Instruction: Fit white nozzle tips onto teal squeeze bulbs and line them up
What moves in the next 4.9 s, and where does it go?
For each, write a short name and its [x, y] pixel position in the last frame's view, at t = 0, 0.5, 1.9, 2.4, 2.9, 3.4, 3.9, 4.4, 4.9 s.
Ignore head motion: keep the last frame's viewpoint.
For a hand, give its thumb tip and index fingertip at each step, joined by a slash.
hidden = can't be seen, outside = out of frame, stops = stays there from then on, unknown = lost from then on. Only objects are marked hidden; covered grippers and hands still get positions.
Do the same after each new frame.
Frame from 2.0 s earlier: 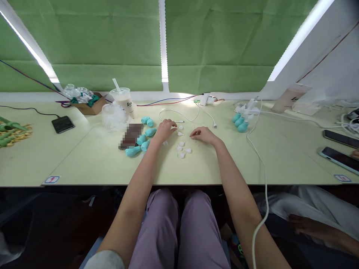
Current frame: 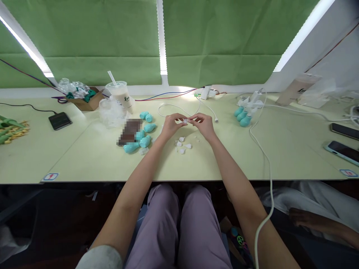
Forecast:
white nozzle tip: [186, 120] [185, 121] hidden hidden [188, 118] [196, 122] [209, 128] stops
white nozzle tip: hidden hidden hidden hidden hidden hidden [164, 137] [164, 135] [179, 123]
left hand: [187, 123]/[187, 119] [189, 121]/[188, 119] [192, 120]/[192, 123] [191, 121]/[192, 124] [189, 117]/[189, 116] [179, 122]/[182, 115] [169, 130]/[170, 126] [166, 141]/[168, 137] [181, 120]/[178, 118]
right hand: [188, 120]/[188, 120] [187, 120]/[187, 121] [191, 122]/[191, 120] [190, 123]/[190, 121] [189, 120]/[189, 115] [195, 122]/[196, 121] [210, 128]/[211, 125] [192, 125]/[190, 126] [182, 127]/[180, 123]

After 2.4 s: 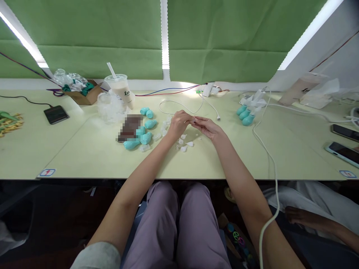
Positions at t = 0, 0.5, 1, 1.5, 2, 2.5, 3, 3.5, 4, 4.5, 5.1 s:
white nozzle tip: hidden [192, 114] [198, 119] [211, 126] stops
white nozzle tip: hidden hidden hidden [165, 134] [165, 132] [182, 120] [188, 117] [186, 119] [182, 114] [171, 109] [173, 112]
left hand: [194, 118]/[194, 121] [192, 114]/[192, 113] [181, 119]/[185, 112] [171, 127]/[172, 123] [167, 138]/[169, 134] [184, 116]/[180, 115] [188, 120]/[187, 113] [188, 127]/[185, 120] [185, 117]/[181, 115] [173, 108]/[175, 110] [178, 113]/[174, 112]
right hand: [192, 120]/[192, 118] [192, 117]/[192, 112] [197, 119]/[198, 118] [212, 126]/[213, 123] [195, 123]/[192, 124] [185, 125]/[183, 120] [189, 121]/[188, 116] [189, 120]/[189, 118] [189, 126]/[188, 124] [190, 125]/[185, 123] [182, 124]/[180, 127]

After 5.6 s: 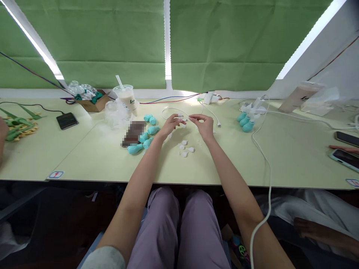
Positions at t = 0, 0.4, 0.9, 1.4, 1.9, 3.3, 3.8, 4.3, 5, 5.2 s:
white nozzle tip: [181, 118] [184, 121] [187, 122] [186, 123] [186, 122] [189, 123] [189, 120] [188, 119] [192, 130] [192, 130]
left hand: [183, 120]/[182, 118] [187, 121]/[188, 124] [187, 122]/[188, 126] [189, 122]/[190, 128] [189, 122]/[191, 127] [190, 122]/[190, 129] [190, 121]/[189, 121] [191, 120]/[191, 123] [187, 120]/[188, 121] [185, 121]/[186, 120]

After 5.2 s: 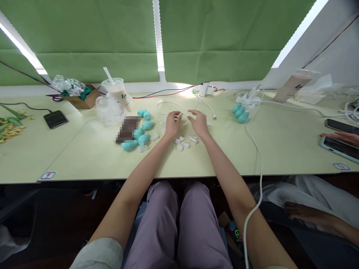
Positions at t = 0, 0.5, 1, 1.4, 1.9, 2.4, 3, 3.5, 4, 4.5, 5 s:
white nozzle tip: [194, 139] [200, 142] [183, 117] [178, 110] [175, 110] stops
teal bulb with white nozzle: [240, 113] [240, 113] [240, 113] [240, 113] [240, 113] [240, 113] [240, 113] [244, 108] [250, 105] [244, 111] [238, 110]
left hand: [179, 115]/[180, 114] [172, 113]/[176, 113] [185, 119]/[186, 117] [176, 111]/[179, 108] [174, 111]/[176, 107] [175, 111]/[177, 108] [174, 109]/[175, 112] [176, 110]/[176, 113] stops
right hand: [187, 115]/[187, 111] [199, 143]/[197, 142] [214, 112]/[210, 109] [231, 114]/[228, 117] [229, 112]/[225, 115] [181, 134]/[180, 135] [274, 116]/[276, 105] [247, 113]/[245, 108] [252, 110]/[255, 106] [253, 109]/[248, 106] [254, 105]/[246, 104]

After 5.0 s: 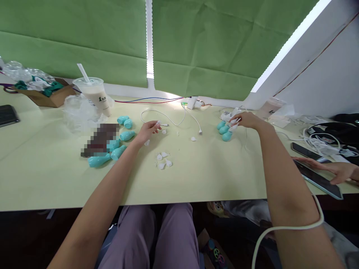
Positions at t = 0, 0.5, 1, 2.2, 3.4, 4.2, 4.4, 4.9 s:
white nozzle tip: [158, 124] [158, 124] [160, 122] [165, 126] [171, 135] [173, 139] stops
translucent white nozzle cap: hidden [233, 123] [242, 107] [176, 129] [177, 134] [178, 138] [178, 139] [178, 136]
left hand: [161, 124]/[162, 127] [162, 124]/[162, 128] [161, 122]/[163, 123] [169, 129]/[163, 128] [175, 136]/[172, 139] [176, 140]/[175, 140] [175, 142]/[175, 142] [177, 139]/[176, 137]
right hand: [237, 125]/[230, 123] [240, 124]/[231, 122] [244, 108]/[240, 105] [173, 131]/[173, 126] [175, 134]/[179, 132] [177, 140]/[182, 139] [177, 142]/[181, 140] [177, 138]/[181, 136]

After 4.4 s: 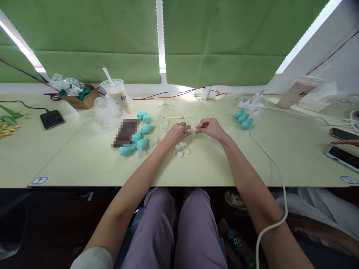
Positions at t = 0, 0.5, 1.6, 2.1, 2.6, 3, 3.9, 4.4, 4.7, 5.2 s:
white nozzle tip: [190, 130] [190, 127] [190, 125] [191, 123] [195, 122] [194, 120] [193, 125] [193, 127] [193, 127] [189, 110]
translucent white nozzle cap: [194, 129] [194, 126] [193, 125] [196, 123] [199, 122] [199, 121] [198, 125] [197, 127] [197, 126] [192, 106]
teal squeeze bulb: [147, 129] [147, 129] [147, 129] [147, 129] [161, 124] [172, 121] [184, 128] [186, 129] [186, 129] [184, 118]
left hand: [192, 132]/[191, 132] [193, 128]/[192, 127] [189, 127]/[191, 123] [187, 125]/[191, 117] [150, 129]/[152, 127] [174, 124]/[177, 117] [188, 129]/[187, 126] [190, 131]/[187, 128] [191, 131]/[187, 128] [188, 119]/[188, 113]
right hand: [193, 132]/[198, 130] [194, 127]/[197, 125] [192, 125]/[192, 122] [191, 126]/[191, 122] [193, 125]/[192, 121] [194, 124]/[193, 120] [192, 128]/[192, 124] [193, 131]/[191, 127] [192, 131]/[190, 127] [192, 120]/[192, 108]

